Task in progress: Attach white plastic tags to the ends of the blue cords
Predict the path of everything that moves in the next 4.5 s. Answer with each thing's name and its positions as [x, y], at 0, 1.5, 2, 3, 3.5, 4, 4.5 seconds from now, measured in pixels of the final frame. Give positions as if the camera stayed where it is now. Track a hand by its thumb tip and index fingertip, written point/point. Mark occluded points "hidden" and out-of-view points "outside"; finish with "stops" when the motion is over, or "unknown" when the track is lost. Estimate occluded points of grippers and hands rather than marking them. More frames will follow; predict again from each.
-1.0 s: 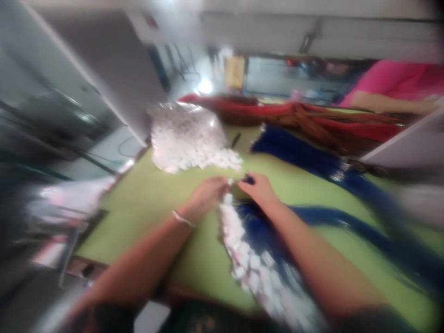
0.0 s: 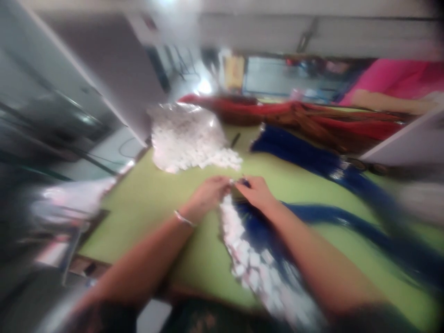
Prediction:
white plastic tag: hidden [236, 166] [231, 172] [235, 182] [232, 193] hidden hidden
left hand: [230, 181]/[230, 183] [236, 169]/[238, 165] [230, 172]/[228, 172] [234, 185]/[232, 182] [234, 195]/[233, 194] [229, 174]/[232, 174] [232, 182]/[231, 179]
right hand: [237, 183]/[241, 191] [248, 173]/[249, 174] [243, 177]/[244, 181] [239, 184]/[241, 189] [243, 176]/[244, 178] [242, 178]/[243, 179] [240, 180]/[245, 187]

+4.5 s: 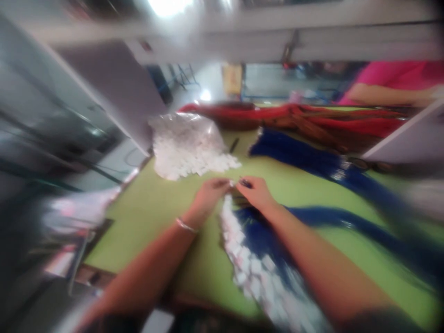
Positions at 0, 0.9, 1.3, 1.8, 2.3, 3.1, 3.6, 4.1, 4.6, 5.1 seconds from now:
white plastic tag: hidden hidden hidden [219, 168] [226, 174] [233, 185] [234, 186] [229, 195] hidden hidden
white plastic tag: hidden hidden hidden hidden hidden hidden hidden hidden [222, 173] [233, 184]
left hand: [231, 187]/[231, 184] [234, 188]/[233, 186] [235, 188]/[233, 186] [220, 172]/[222, 168] [224, 177]/[225, 171] [232, 187]/[232, 183] [234, 188]/[233, 186] [229, 189]/[229, 192] [220, 176]/[223, 172] [231, 184]/[232, 182]
right hand: [238, 185]/[244, 191] [238, 189]/[243, 194] [238, 191]/[241, 196] [239, 183]/[240, 185] [242, 182]/[241, 182] [240, 188]/[242, 191] [240, 189]/[242, 193] [240, 183]/[238, 184] [240, 184]/[240, 186] [241, 185]/[242, 188]

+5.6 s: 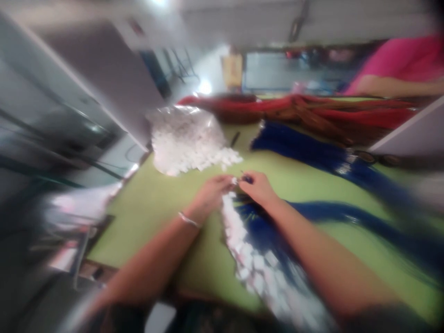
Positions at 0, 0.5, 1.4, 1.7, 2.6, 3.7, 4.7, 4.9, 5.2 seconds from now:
white plastic tag: hidden hidden hidden hidden hidden [218, 172] [234, 181] stops
left hand: [232, 180]/[233, 181] [234, 181]/[232, 181] [236, 181]/[234, 181] [233, 179]/[232, 179] [234, 177]/[232, 181] [218, 174]/[223, 171] [235, 180]/[234, 183] stops

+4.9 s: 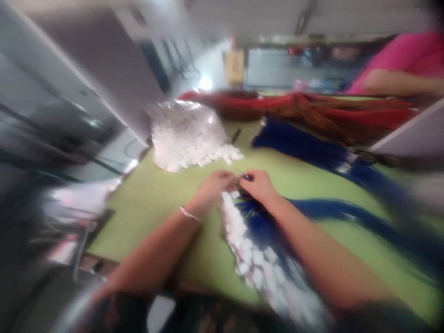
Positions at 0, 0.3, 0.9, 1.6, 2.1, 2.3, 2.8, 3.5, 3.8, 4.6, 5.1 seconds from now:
white plastic tag: hidden hidden [230, 162] [232, 173] [235, 175] [237, 176] [238, 176] [237, 176] [238, 178] [235, 196] hidden
left hand: [237, 177]/[235, 179] [238, 179]/[237, 182] [225, 163]/[232, 159] [231, 174]/[231, 171] [235, 177]/[235, 174] [236, 179]/[235, 176] [237, 178]/[235, 175] [237, 179]/[235, 176] [240, 181]/[238, 179] [231, 193]/[236, 195] [204, 168]/[210, 161]

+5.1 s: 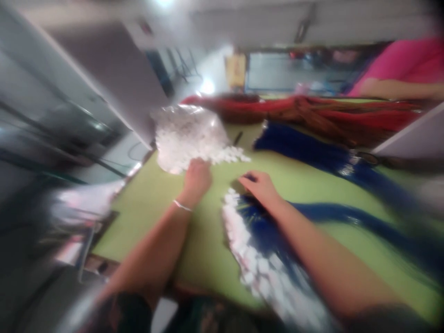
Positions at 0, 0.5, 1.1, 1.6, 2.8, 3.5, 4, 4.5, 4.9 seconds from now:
white plastic tag: hidden [202, 169] [202, 169] [202, 169] [200, 168] [237, 181] stops
left hand: [207, 170]/[213, 164] [232, 174]/[231, 178] [235, 178]/[234, 178] [238, 185]/[236, 182] [205, 169]/[201, 166] [238, 182]/[238, 180] [237, 183]/[237, 183] [236, 181]/[236, 183] [236, 178]/[235, 182]

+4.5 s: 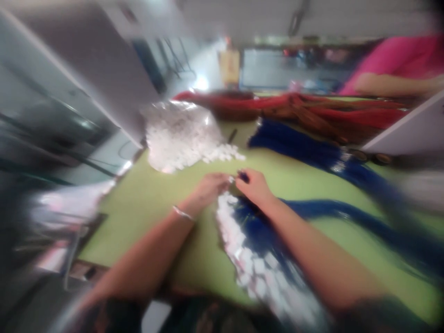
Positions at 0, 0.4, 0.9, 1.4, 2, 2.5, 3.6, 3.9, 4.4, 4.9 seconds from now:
white plastic tag: hidden hidden hidden hidden [206, 160] [214, 167] [231, 178] [232, 178] [228, 192] hidden
left hand: [231, 179]/[230, 181] [230, 177]/[230, 181] [231, 177]/[229, 183] [234, 179]/[232, 184] [208, 165]/[211, 163] [210, 172]/[214, 167] [232, 177]/[231, 182] [233, 177]/[231, 182] [229, 184]/[228, 187] unknown
right hand: [238, 180]/[238, 182] [239, 180]/[239, 183] [239, 181]/[237, 182] [239, 181]/[239, 186] [239, 174]/[240, 177] [241, 176]/[243, 178] [238, 181]/[238, 184] [239, 181]/[240, 185] [242, 172]/[242, 174] [243, 171]/[243, 173]

